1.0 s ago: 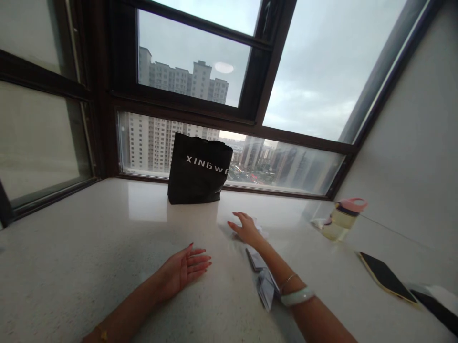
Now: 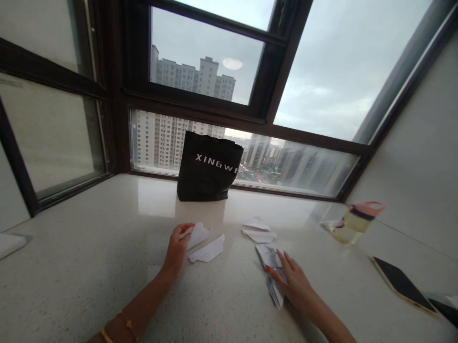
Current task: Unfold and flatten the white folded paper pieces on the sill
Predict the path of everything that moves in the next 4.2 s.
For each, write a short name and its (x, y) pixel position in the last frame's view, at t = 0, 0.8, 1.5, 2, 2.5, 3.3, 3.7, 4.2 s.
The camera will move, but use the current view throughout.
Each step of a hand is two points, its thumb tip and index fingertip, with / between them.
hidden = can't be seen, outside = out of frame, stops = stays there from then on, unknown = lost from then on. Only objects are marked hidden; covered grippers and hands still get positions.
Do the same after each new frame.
white butterfly-shaped folded paper: (276, 289) (214, 282) (214, 282) (214, 282) (214, 282) hidden hidden hidden
white square folded paper: (268, 255) (210, 241) (207, 243) (202, 260) (196, 286) hidden hidden hidden
right hand: (266, 269)/(270, 252) (249, 234)/(248, 230) (244, 233)/(240, 226) (208, 232)/(206, 226) (233, 261)/(234, 234) (210, 245)/(209, 237) (230, 213)/(228, 206) (219, 243)/(218, 234)

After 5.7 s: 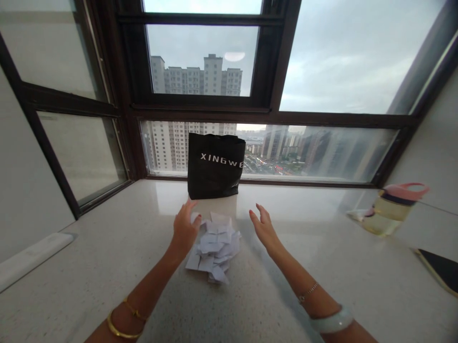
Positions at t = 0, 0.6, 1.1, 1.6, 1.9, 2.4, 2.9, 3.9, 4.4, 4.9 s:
white heart-shaped folded paper: hidden (228, 233) (201, 215) (201, 215) (201, 215) (201, 215) (201, 215) (201, 215) (215, 213) (240, 224)
white square folded paper: (200, 260) (175, 259) (134, 262) stops
left hand: (201, 217)/(200, 204) (220, 241)/(223, 233) (230, 244)/(233, 233) (210, 242)/(210, 231) (228, 257)/(230, 242) (227, 258)/(228, 242) (227, 257)/(229, 242) (204, 237)/(198, 225) (211, 215)/(207, 209) (228, 229)/(224, 232)
right hand: (250, 210)/(253, 204) (244, 231)/(242, 223) (237, 242)/(230, 225) (231, 247)/(227, 235) (233, 248)/(229, 234) (234, 249)/(230, 234) (234, 249)/(230, 234) (235, 245)/(228, 230) (236, 240)/(231, 227) (233, 230)/(231, 230)

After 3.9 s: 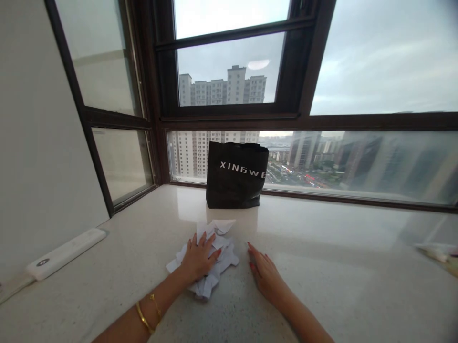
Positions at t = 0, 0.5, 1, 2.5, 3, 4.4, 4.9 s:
white heart-shaped folded paper: (223, 226) (233, 225) (261, 243) (251, 255) (256, 248) (259, 255) (263, 251)
white heart-shaped folded paper: (174, 231) (174, 231) (174, 231) (216, 230) (216, 212) hidden hidden
left hand: (220, 252)/(214, 237) (229, 228)/(224, 221) (246, 247)/(242, 249) (211, 242)/(208, 224) (211, 222)/(210, 221) (238, 256)/(240, 242) (225, 251)/(226, 238)
right hand: (254, 266)/(247, 247) (256, 261)/(250, 244) (252, 249)/(250, 249) (254, 254)/(252, 250) (263, 248)/(266, 245) (262, 250)/(258, 254) (267, 247)/(265, 251)

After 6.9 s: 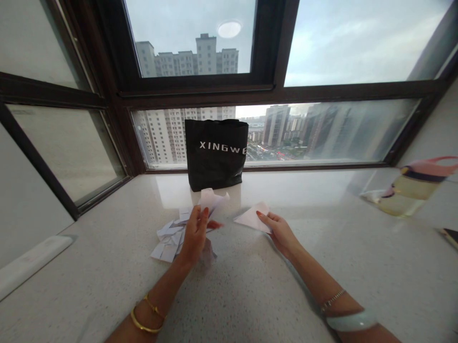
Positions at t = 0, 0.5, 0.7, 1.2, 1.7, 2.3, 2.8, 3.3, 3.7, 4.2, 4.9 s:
white heart-shaped folded paper: (253, 218) (261, 210) (258, 211) (239, 229) (240, 224) (232, 236) (240, 260) (268, 204) stops
white heart-shaped folded paper: (211, 201) (230, 216) (233, 223) (229, 230) (230, 220) (227, 230) (233, 247) hidden hidden hidden hidden
white butterfly-shaped folded paper: (208, 252) (208, 252) (208, 252) (208, 252) (208, 252) (208, 252) (208, 252) (208, 252) (227, 251) (228, 234) (229, 240)
left hand: (210, 212)/(213, 214) (220, 220)/(226, 217) (227, 230)/(227, 216) (221, 221)/(235, 221) (234, 233)/(227, 213) (244, 248)/(250, 262) (254, 297)/(262, 309) (219, 219)/(227, 224) (231, 240)/(223, 241) (226, 227)/(221, 229) (174, 233)/(164, 227)
right hand: (258, 213)/(256, 216) (265, 207)/(262, 208) (261, 208)/(256, 209) (244, 221)/(246, 229) (243, 221)/(245, 216) (233, 238)/(233, 240) (238, 258)/(233, 259) (273, 202)/(277, 208) (267, 200)/(268, 192) (234, 238)/(240, 238) (232, 241)/(236, 239)

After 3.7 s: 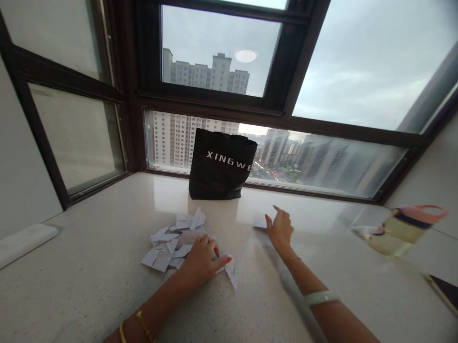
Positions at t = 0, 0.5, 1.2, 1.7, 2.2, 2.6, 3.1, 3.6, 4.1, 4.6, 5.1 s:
white butterfly-shaped folded paper: (229, 269) (231, 250) (229, 256) (227, 257) (225, 269) (231, 270) (235, 241) (231, 241) (232, 247) (234, 253) (239, 256)
white butterfly-shaped folded paper: (164, 236) (164, 236) (163, 230) (193, 205) (224, 237) (225, 251) (226, 233) (224, 238) hidden hidden hidden
left hand: (228, 256)/(219, 255) (225, 241)/(219, 243) (168, 239)/(158, 230) (193, 208)/(194, 208) (228, 241)/(216, 233) (228, 246)/(226, 240) (217, 223)/(209, 228) (223, 235)/(214, 236) (227, 241)/(216, 238) (225, 235)/(229, 259) (229, 241)/(235, 246)
right hand: (266, 219)/(268, 211) (231, 254)/(237, 255) (228, 257)/(231, 255) (228, 255)/(228, 253) (226, 256)/(222, 253) (227, 255)/(231, 262) (240, 241)/(238, 242) (235, 246)/(232, 241) (235, 245)/(234, 248) (229, 249)/(229, 258) (232, 248)/(230, 253)

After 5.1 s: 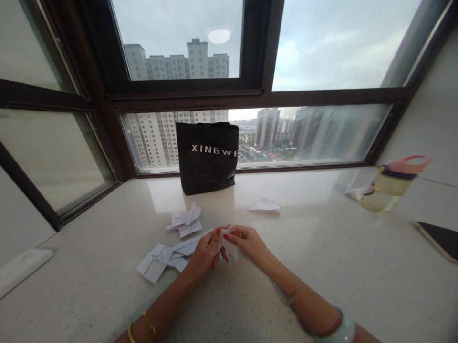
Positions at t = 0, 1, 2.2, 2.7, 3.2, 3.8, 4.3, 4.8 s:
white butterfly-shaped folded paper: (228, 242) (253, 251) (266, 222) stops
white butterfly-shaped folded paper: (182, 253) (182, 253) (182, 253) (188, 250) (216, 229) (223, 241) (267, 210) hidden
left hand: (222, 230)/(230, 233) (217, 234)/(218, 245) (219, 239)/(220, 250) (178, 213)/(182, 215) (197, 217)/(201, 225) (221, 238)/(217, 220) (222, 234)/(221, 225) (217, 235)/(218, 235)
right hand: (225, 236)/(226, 241) (254, 240)/(264, 246) (272, 214)/(278, 211) (177, 284)/(186, 261) (217, 247)/(223, 241) (223, 239)/(229, 244) (267, 210)/(269, 215) unknown

